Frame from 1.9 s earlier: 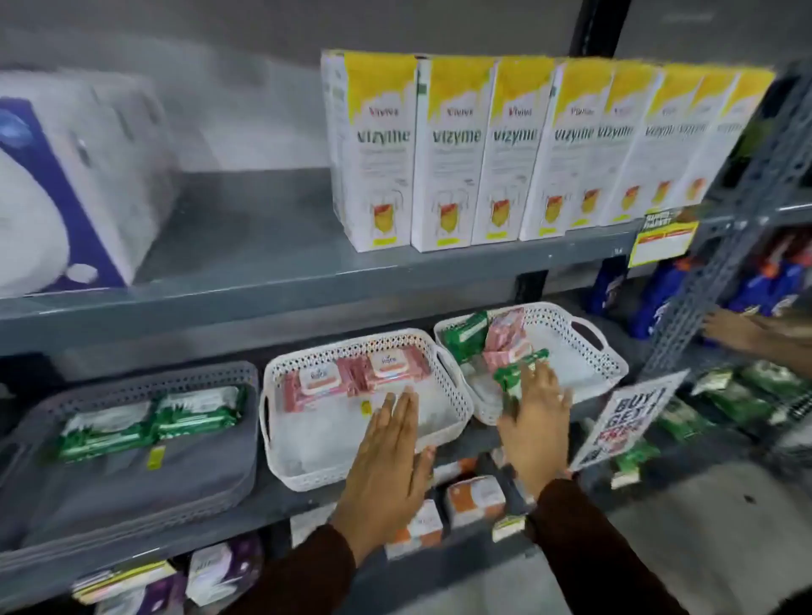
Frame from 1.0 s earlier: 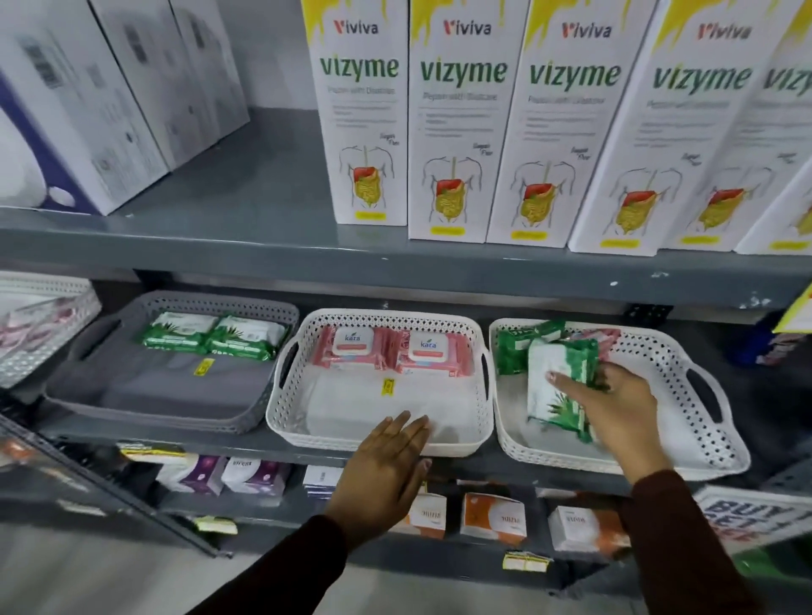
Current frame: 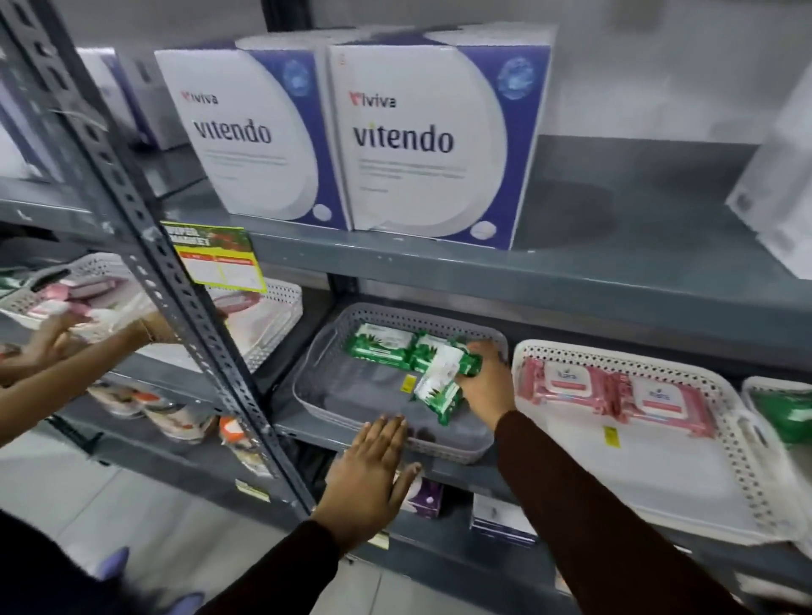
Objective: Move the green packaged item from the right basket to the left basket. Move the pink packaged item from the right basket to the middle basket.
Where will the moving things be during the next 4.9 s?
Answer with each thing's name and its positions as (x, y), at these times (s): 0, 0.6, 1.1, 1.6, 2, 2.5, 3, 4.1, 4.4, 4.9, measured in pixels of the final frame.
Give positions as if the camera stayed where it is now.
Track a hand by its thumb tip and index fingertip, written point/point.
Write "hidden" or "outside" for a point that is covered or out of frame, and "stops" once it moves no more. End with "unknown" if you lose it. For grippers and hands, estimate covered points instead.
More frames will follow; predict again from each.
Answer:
pink Kara wipes pack: outside outside outside outside (783, 443) (666, 449) (674, 447) stops
pink Kara wipes pack: outside outside outside outside outside outside outside (599, 417) (560, 414) (572, 425)
green wipes pack: (787, 415) (787, 415) (787, 415) (787, 415) (787, 415) (787, 415) (787, 415) (787, 415) (787, 415) (784, 438)
left hand: (415, 463)/(402, 424) (552, 495)/(541, 447) (661, 521)/(636, 479) (668, 525)/(643, 494) (667, 515)/(653, 503) (699, 540)/(669, 485) (720, 546)/(684, 494) (595, 504)/(573, 446) (593, 501)/(567, 445) (682, 523)/(642, 469)
right hand: (459, 382)/(465, 351) (634, 410)/(630, 391) outside outside (797, 440)/outside (689, 444)/(701, 405) outside (607, 434)/(633, 400) (619, 411)/(617, 393) (804, 410)/outside

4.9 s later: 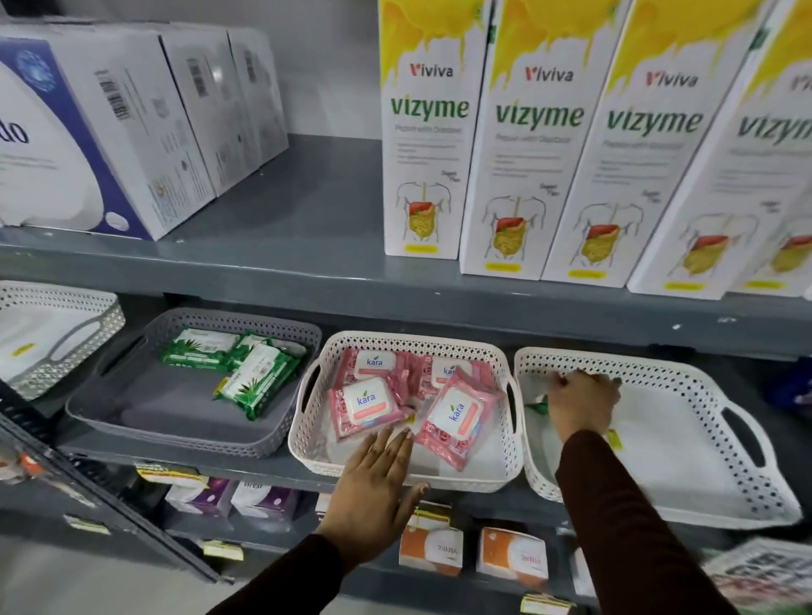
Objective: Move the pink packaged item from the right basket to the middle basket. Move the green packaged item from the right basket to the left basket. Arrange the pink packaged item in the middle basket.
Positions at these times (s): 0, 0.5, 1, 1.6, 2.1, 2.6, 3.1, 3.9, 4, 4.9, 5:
pink Kara wipes pack: (455, 418) (455, 418) (455, 418) (455, 418) (455, 418) (447, 440) (452, 444) (452, 421) (451, 421) (458, 421) (468, 423)
green wipes pack: (552, 398) (572, 420) (448, 363) (186, 370) (190, 376) stops
left hand: (424, 483)/(409, 440) (426, 490)/(420, 441) (240, 443)/(237, 403) (125, 432)/(132, 399) (240, 417)/(253, 417) (363, 421)/(371, 393) (350, 416)/(385, 389) (365, 410)/(380, 393) (367, 415)/(385, 393) (350, 382)/(355, 349) (285, 372)/(291, 344)
right hand: (553, 372)/(569, 390) (554, 413)/(599, 406) (421, 389)/(444, 359) (161, 396)/(174, 359) (388, 419)/(368, 389) (424, 437)/(433, 412) (437, 433)/(458, 419) (440, 436)/(449, 399) (439, 434)/(450, 400) (426, 392)/(437, 360) (381, 383)/(378, 359)

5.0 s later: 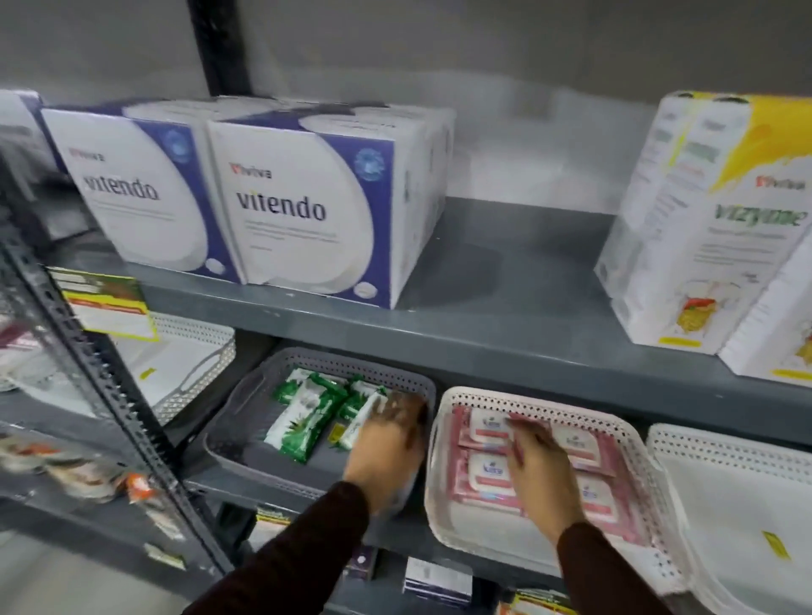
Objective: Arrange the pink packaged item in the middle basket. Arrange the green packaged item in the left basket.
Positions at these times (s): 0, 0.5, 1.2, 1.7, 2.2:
green wipes pack: (360, 422) (359, 436) (346, 442) (350, 442) (353, 443)
green wipes pack: (304, 417) (309, 421) (297, 435) (300, 431) (305, 433)
left hand: (416, 430)/(419, 399) (289, 442)/(312, 401) (295, 443)/(311, 414) (301, 404)/(301, 368) (307, 397)/(310, 371)
right hand: (511, 450)/(505, 423) (384, 436)/(346, 413) (330, 445)/(346, 413) (344, 414)/(363, 387) (349, 408)/(367, 385)

